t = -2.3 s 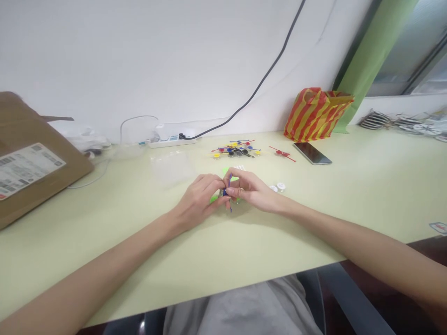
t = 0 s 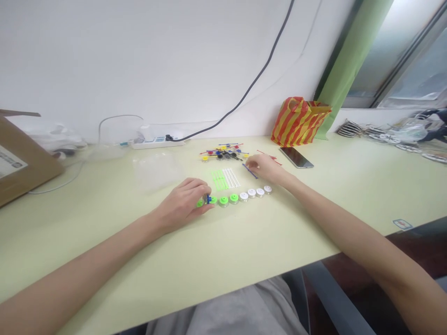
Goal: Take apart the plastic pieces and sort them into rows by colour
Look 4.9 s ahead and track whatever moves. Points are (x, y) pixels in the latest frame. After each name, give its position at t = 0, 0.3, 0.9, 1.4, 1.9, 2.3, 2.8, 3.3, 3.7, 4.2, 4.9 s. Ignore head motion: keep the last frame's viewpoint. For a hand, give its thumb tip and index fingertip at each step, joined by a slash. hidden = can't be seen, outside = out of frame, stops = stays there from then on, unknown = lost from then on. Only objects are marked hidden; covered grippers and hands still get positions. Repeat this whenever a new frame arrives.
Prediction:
blue round plastic top: (209, 199) (209, 198) (209, 199) (209, 199) (207, 196) (207, 192) (207, 191) (208, 192) (208, 191) (208, 190) (199, 182)
blue plastic stick: (250, 171) (245, 170) (245, 174) (244, 173) (242, 176) stops
left hand: (211, 203)/(210, 198) (211, 203)/(210, 198) (212, 203)/(211, 198) (212, 203)/(211, 198) (210, 198)/(209, 194) (210, 195)/(207, 192) (210, 196)/(209, 192) (211, 196)/(209, 191) (209, 194)/(210, 189) (209, 195)/(211, 189) (204, 185)/(200, 181)
right hand: (254, 169)/(248, 169) (252, 170)/(249, 173) (245, 171)/(244, 173) (244, 172)/(243, 174) (242, 174)/(241, 176) (241, 174)/(239, 176) (240, 174)/(239, 176) (244, 172)/(238, 172) (245, 172)/(237, 173) stops

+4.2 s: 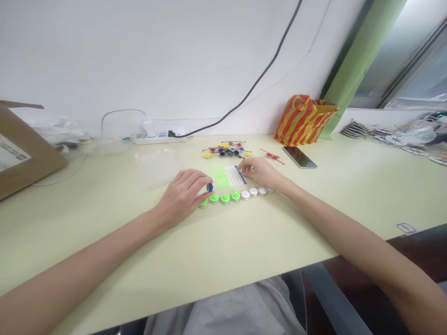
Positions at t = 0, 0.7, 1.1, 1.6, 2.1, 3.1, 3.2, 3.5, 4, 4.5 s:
blue round plastic top: (210, 187) (201, 178) (205, 186) (212, 214) (204, 215) stops
blue round plastic top: hidden hidden hidden hidden hidden hidden hidden hidden (227, 143) (217, 176)
blue plastic stick: hidden hidden hidden hidden hidden hidden hidden hidden (223, 141) (212, 174)
left hand: (211, 191)/(213, 186) (206, 181)/(202, 177) (208, 190)/(210, 186) (214, 216)/(214, 216) (208, 215)/(210, 218) (216, 215)/(223, 201) (217, 216)/(224, 199) (215, 212)/(227, 197) (210, 192)/(216, 187) (213, 194)/(217, 187)
right hand: (244, 173)/(238, 172) (246, 171)/(238, 173) (247, 170)/(238, 170) (247, 169)/(239, 170) (247, 169)/(239, 171) (250, 160)/(243, 159) (248, 149)/(244, 148) (243, 148)/(243, 148) (237, 145)/(235, 149) (225, 177)/(224, 182)

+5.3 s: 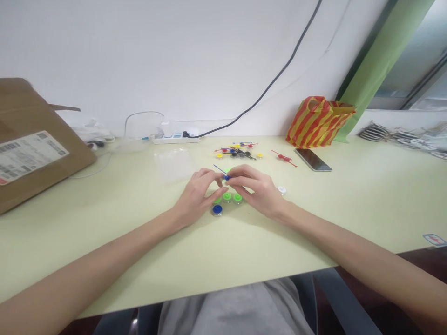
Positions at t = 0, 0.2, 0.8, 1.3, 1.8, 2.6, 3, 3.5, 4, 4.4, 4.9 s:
blue round plastic top: (227, 178) (225, 181) (226, 184) (228, 185) (227, 192) (229, 204) (222, 187) stops
blue plastic stick: (225, 174) (226, 178) (225, 180) (228, 183) (231, 191) (240, 199) (254, 161) (260, 166) (261, 171) stops
left hand: (226, 187)/(226, 181) (226, 188)/(226, 185) (226, 191)/(227, 185) (227, 192)/(228, 187) (229, 194)/(228, 194) (231, 205)/(230, 206) (222, 191)/(224, 189) stops
right hand: (235, 185)/(227, 188) (236, 184)/(228, 189) (232, 184)/(229, 183) (230, 189)/(230, 187) (225, 191)/(233, 192) (233, 204)/(240, 201) (258, 163)/(257, 166) (268, 167)/(267, 172) (266, 170)/(263, 172) (261, 170)/(260, 173) (259, 170)/(260, 173)

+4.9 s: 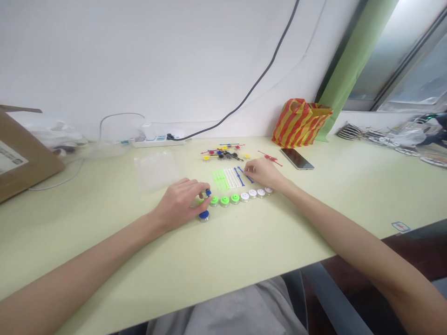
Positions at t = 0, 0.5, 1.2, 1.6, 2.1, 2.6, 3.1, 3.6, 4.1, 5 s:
blue round plastic top: (208, 193) (207, 192) (207, 193) (206, 192) (209, 190) (211, 192) (219, 212) stops
blue plastic stick: hidden hidden hidden hidden (228, 145) (228, 145) (228, 145) (228, 145) (228, 145) (230, 126)
left hand: (209, 195)/(209, 194) (209, 196)/(209, 194) (209, 196)/(209, 194) (208, 196)/(208, 195) (210, 195)/(209, 190) (213, 202)/(209, 189) (205, 191)/(208, 182) (204, 192)/(209, 182) (203, 191)/(208, 183) (201, 189)/(207, 180)
right hand: (246, 173)/(247, 175) (243, 173)/(245, 176) (242, 174)/(244, 176) (241, 174)/(243, 177) (228, 174)/(226, 177) (215, 193)/(212, 194) (224, 205)/(222, 214) (217, 211)/(216, 216) (238, 151)/(234, 154) (238, 129)/(234, 129)

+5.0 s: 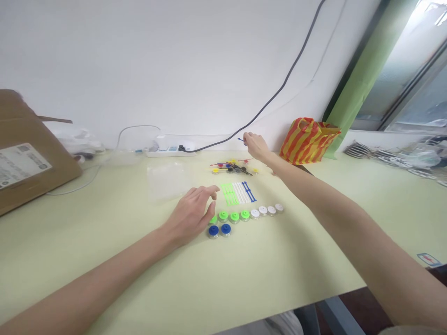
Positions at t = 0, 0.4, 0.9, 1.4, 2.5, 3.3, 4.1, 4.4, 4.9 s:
blue round plastic top: hidden (228, 195) (228, 208) (232, 215) (221, 208) stops
blue plastic stick: (242, 140) (232, 197) (234, 209) (241, 217) (262, 178) (267, 179) (264, 187) (262, 187) (257, 190)
left hand: (213, 203)/(220, 194) (225, 206)/(223, 187) (229, 213)/(228, 206) (234, 222)/(234, 214) (222, 212)/(221, 208) stops
right hand: (249, 143)/(244, 143) (229, 192)/(233, 195) (226, 210)/(235, 208) (231, 217)/(238, 212) (263, 177)/(261, 178) (264, 180)/(268, 184) (262, 185)/(262, 186) (260, 186)/(258, 186) (257, 188)/(255, 189)

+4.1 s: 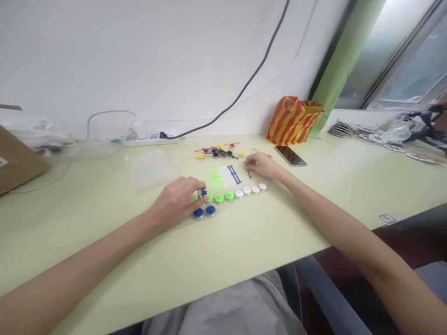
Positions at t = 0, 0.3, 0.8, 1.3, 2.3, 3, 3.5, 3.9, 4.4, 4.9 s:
blue round plastic top: (203, 193) (203, 192) (203, 192) (203, 191) (225, 213) (221, 210) stops
blue plastic stick: (248, 170) (245, 171) (241, 173) (236, 175) (236, 175) (236, 175) (236, 175) (236, 175) (236, 175) hidden
blue plastic top with stick: hidden hidden hidden hidden hidden hidden hidden (214, 150) (213, 133) (210, 174)
left hand: (206, 197)/(205, 193) (206, 197)/(205, 193) (206, 197)/(204, 192) (206, 195)/(203, 190) (199, 193)/(207, 186) (197, 191)/(206, 187) (198, 192)/(206, 187) (198, 192)/(206, 187) (197, 190)/(205, 185) (204, 190)/(196, 170)
right hand: (247, 169)/(247, 170) (245, 169)/(243, 169) (241, 172)/(240, 173) (236, 166)/(234, 170) (231, 213)/(226, 216) (230, 178)/(227, 183) (209, 152)/(210, 151) (210, 147)/(211, 146) (213, 128)/(214, 131) (198, 159)/(211, 166)

